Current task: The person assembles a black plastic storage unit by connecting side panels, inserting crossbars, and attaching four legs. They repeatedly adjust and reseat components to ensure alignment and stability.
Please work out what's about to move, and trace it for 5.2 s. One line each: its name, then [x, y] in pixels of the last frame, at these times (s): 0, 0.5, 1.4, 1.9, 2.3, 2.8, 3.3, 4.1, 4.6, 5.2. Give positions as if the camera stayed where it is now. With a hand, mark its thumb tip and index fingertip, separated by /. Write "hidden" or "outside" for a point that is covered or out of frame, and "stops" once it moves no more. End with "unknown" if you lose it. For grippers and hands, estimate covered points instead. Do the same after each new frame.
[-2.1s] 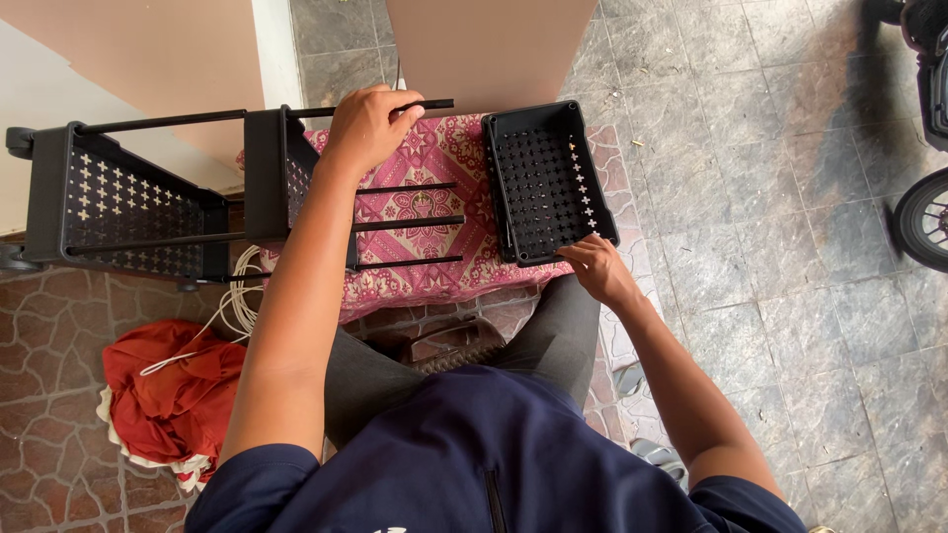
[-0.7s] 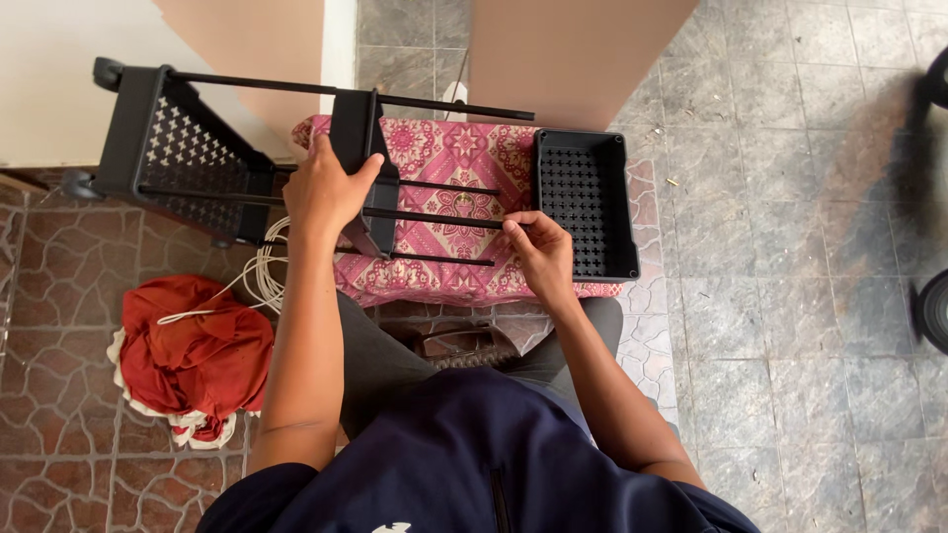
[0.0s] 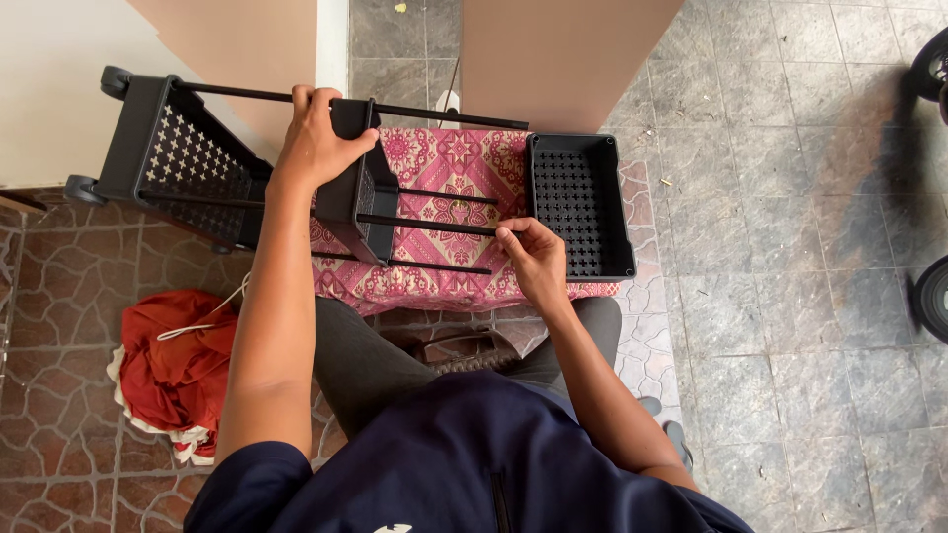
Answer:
black wheeled two-tier rack: [274, 178] [273, 178] [301, 187] [302, 179] [294, 173] [288, 162] [391, 184] [428, 186] [428, 191] [458, 184]
left hand: [372, 137]/[335, 99] [371, 130]/[308, 78] [173, 194]/[143, 195] [173, 216]/[139, 204] [138, 197]/[106, 182] [118, 147]/[100, 137] [283, 92]/[276, 71] [387, 239]/[368, 198] [360, 217]/[370, 188] [396, 195]/[408, 192]
right hand: [498, 232]/[497, 228] [496, 226]/[495, 224] [415, 232]/[410, 221] [399, 229]/[391, 230] [385, 241]/[389, 256] [474, 282]/[473, 239] [493, 241]/[503, 212] [503, 220]/[515, 232] [494, 216]/[521, 238] [522, 191]/[537, 213]

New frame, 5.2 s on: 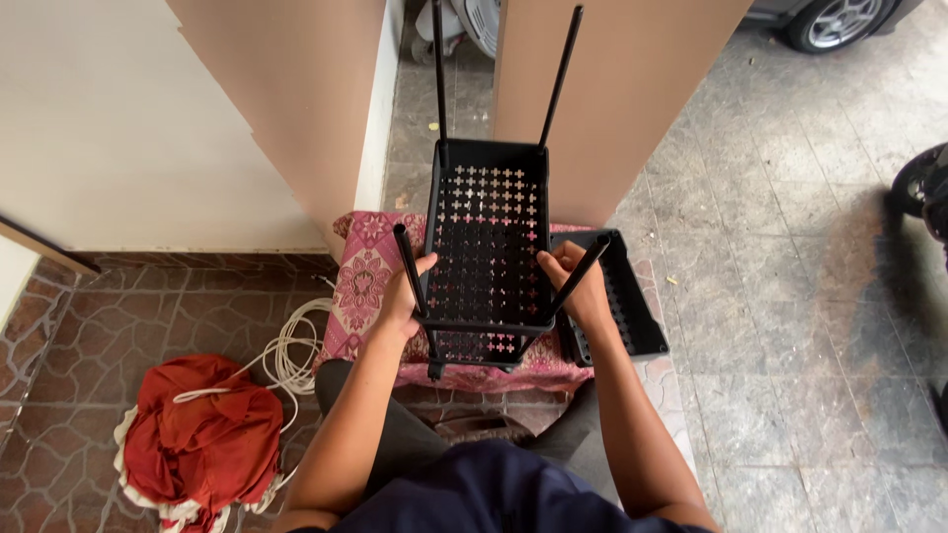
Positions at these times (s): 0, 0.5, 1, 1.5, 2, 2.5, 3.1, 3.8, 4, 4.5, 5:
black wheeled two-tier rack: [486, 249] [476, 232] [480, 235] [482, 224] [485, 228] [485, 226] [483, 222] [478, 219] stops
black tube rod: [579, 274] [579, 274] [579, 274] [614, 219] [642, 228] [652, 228] [641, 228] [594, 196] [588, 188] [604, 187] [603, 165]
left hand: [432, 257]/[440, 258] [424, 238]/[426, 236] [382, 282]/[373, 262] [539, 293]/[545, 266] [544, 286]/[550, 274] [543, 281]/[550, 271] [542, 275]/[553, 260] [536, 283]/[542, 272] [536, 283]/[543, 271] [538, 283]/[547, 267] [539, 281]/[547, 263]
right hand: [542, 253]/[556, 273] [538, 242]/[541, 241] [574, 259]/[567, 254] [543, 263]/[559, 260] [544, 247]/[564, 255] [546, 247]/[564, 251] [550, 240]/[567, 245] [541, 247]/[559, 252] [540, 247]/[560, 254] [544, 252]/[556, 251] [545, 248]/[552, 243]

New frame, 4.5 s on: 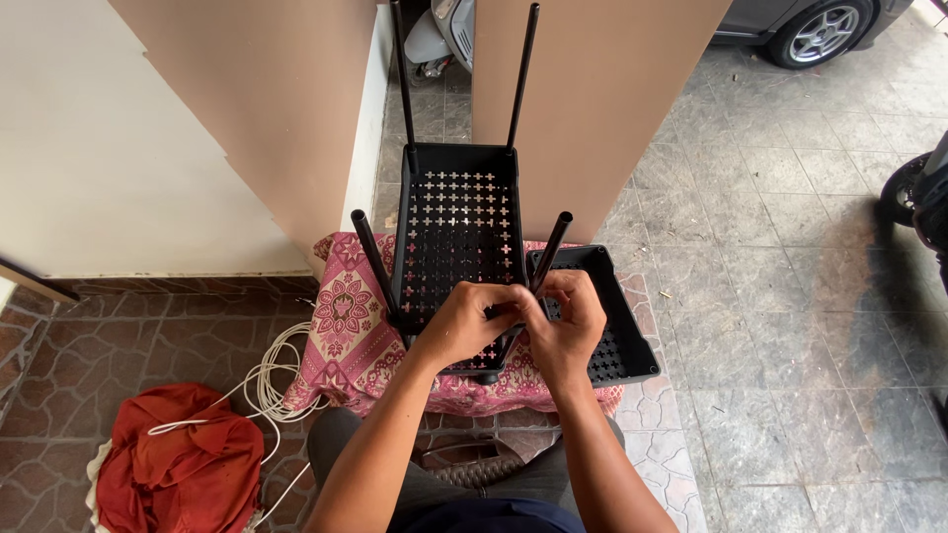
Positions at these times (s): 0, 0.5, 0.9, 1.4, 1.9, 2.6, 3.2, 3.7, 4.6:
black tube rod: [544, 264] [543, 255] [545, 260] [543, 254] [546, 252] [544, 250] [542, 235] [541, 213] [516, 266]
left hand: [520, 314]/[529, 298] [520, 313]/[529, 294] [520, 313]/[524, 304] [520, 309]/[524, 293] [519, 318]/[522, 302] [519, 315]/[521, 303] [529, 321]/[519, 308] [511, 298]/[513, 269] [502, 336]/[494, 313]
right hand: [523, 285]/[536, 283] [524, 281]/[531, 275] [521, 287]/[533, 284] [523, 286]/[525, 276] [524, 288]/[528, 278] [520, 291]/[525, 280] [525, 267]/[536, 252] [545, 268]/[538, 237] [509, 306]/[504, 286]

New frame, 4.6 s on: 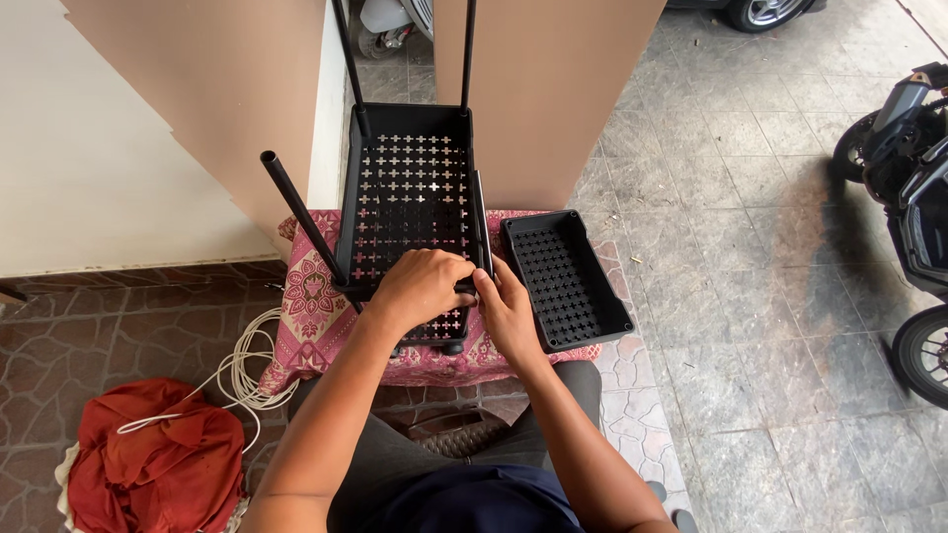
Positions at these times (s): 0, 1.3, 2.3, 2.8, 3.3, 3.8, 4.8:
black wheeled two-tier rack: [412, 219] [409, 219] [409, 219] [409, 219] [409, 219] [409, 219] [432, 222]
black tube rod: [483, 234] [528, 288] [521, 282] [519, 287] [519, 287] hidden hidden
black tube rod: [304, 218] [304, 218] [304, 218] [304, 218] [304, 218] [304, 218] [356, 229]
left hand: [474, 305]/[464, 283] [520, 312]/[504, 293] [517, 298]/[520, 284] [532, 341]/[523, 301] [527, 339]/[520, 301] [450, 353]/[454, 342] [377, 275]/[381, 257]
right hand: [479, 274]/[473, 256] [532, 320]/[530, 309] [528, 299]/[530, 282] [553, 318]/[588, 302] [548, 320]/[591, 299] [522, 296]/[530, 277] [447, 294]/[447, 279]

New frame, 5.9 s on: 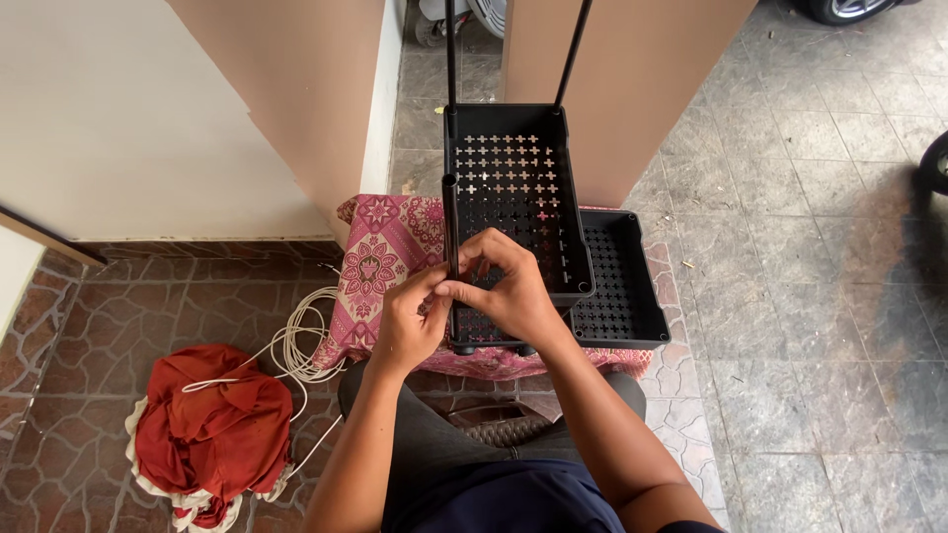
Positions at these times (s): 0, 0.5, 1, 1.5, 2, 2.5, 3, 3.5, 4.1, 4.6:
black tube rod: [452, 237] [450, 236] [444, 232] [444, 231] [438, 232] [450, 215] [461, 216] [559, 227] [577, 318] [679, 260]
left hand: [452, 286]/[456, 261] [455, 283]/[456, 261] [455, 281]/[454, 263] [452, 282]/[453, 266] [453, 279]/[447, 271] [457, 286]/[451, 270] [458, 281]/[446, 268] [466, 295]/[463, 265] [545, 302]/[533, 249] [615, 342]/[630, 294]
right hand: [442, 290]/[461, 268] [444, 281]/[454, 267] [443, 278]/[453, 265] [443, 281]/[449, 260] [445, 280]/[449, 262] [447, 274]/[441, 252] [449, 273]/[441, 258] [535, 302]/[514, 269] [561, 373]/[545, 360] [624, 327]/[626, 318]

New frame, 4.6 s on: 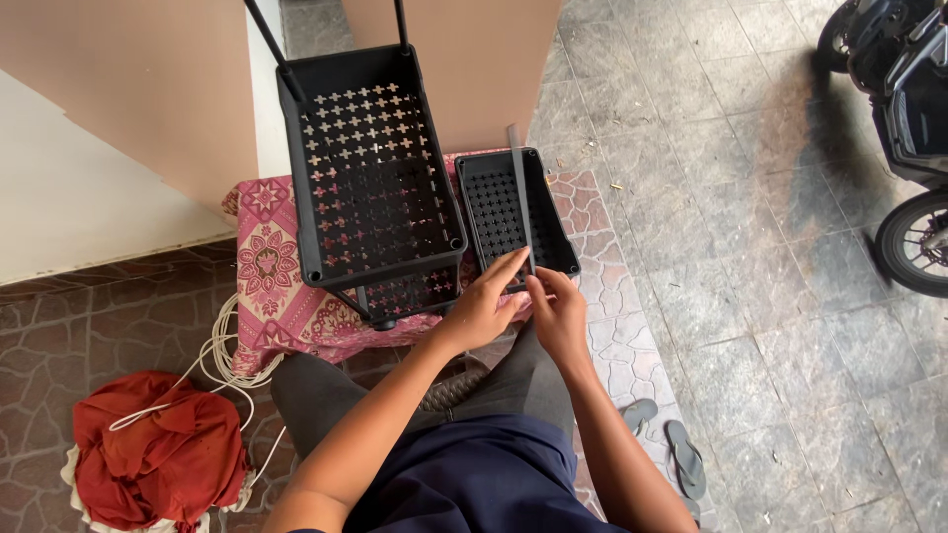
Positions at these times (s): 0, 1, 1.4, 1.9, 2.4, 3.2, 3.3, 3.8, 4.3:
black tube rod: [524, 207] [501, 223] [496, 213] [496, 213] [496, 213] hidden hidden hidden hidden
left hand: [520, 296]/[524, 245] [505, 283]/[497, 257] [507, 285]/[497, 255] [499, 305]/[507, 277] [353, 285]/[351, 268] [327, 259]/[324, 229] [332, 259]/[331, 229] [346, 285]/[327, 247] [307, 217]/[314, 206]
right hand: [530, 280]/[532, 270] [502, 265]/[508, 257] [509, 266]/[513, 258] [503, 255]/[504, 247] [474, 229]/[473, 222] [449, 243]/[459, 201] [451, 243]/[461, 202] [460, 244]/[451, 203] [466, 231]/[480, 187]

